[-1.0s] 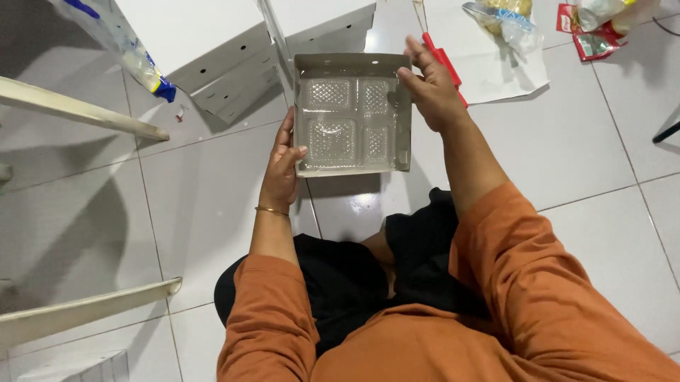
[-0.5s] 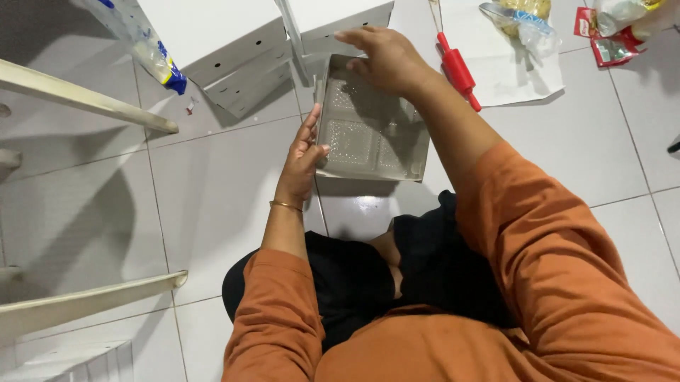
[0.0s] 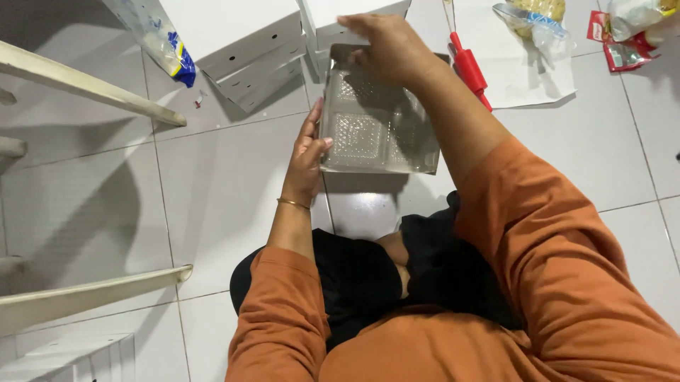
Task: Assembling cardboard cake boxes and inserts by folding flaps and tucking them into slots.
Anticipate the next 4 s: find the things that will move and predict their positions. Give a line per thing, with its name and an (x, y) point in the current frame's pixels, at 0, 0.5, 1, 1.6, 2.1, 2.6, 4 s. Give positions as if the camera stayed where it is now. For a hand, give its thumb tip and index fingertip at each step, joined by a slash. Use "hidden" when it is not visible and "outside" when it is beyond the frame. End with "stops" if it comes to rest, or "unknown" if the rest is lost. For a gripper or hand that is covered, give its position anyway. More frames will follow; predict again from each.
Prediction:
cardboard cake box with clear plastic insert: (382, 112) (359, 89) (350, 86) (351, 87) (353, 90) (341, 84) (332, 107)
white cardboard box lid: hidden (380, 154) (380, 154) (380, 154) (380, 154) (373, 149) (395, 92)
left hand: (329, 142)/(320, 100) (311, 133)/(298, 97) (302, 133)/(285, 100) (301, 129)/(288, 100) (305, 127)/(293, 97) (295, 125)/(291, 95) (314, 125)/(305, 120)
right hand: (354, 61)/(342, 17) (415, 68)/(437, 31) (415, 110)/(412, 86) (414, 130)/(426, 130) (418, 137)/(424, 139) (384, 164)/(389, 143) (439, 115)/(430, 114)

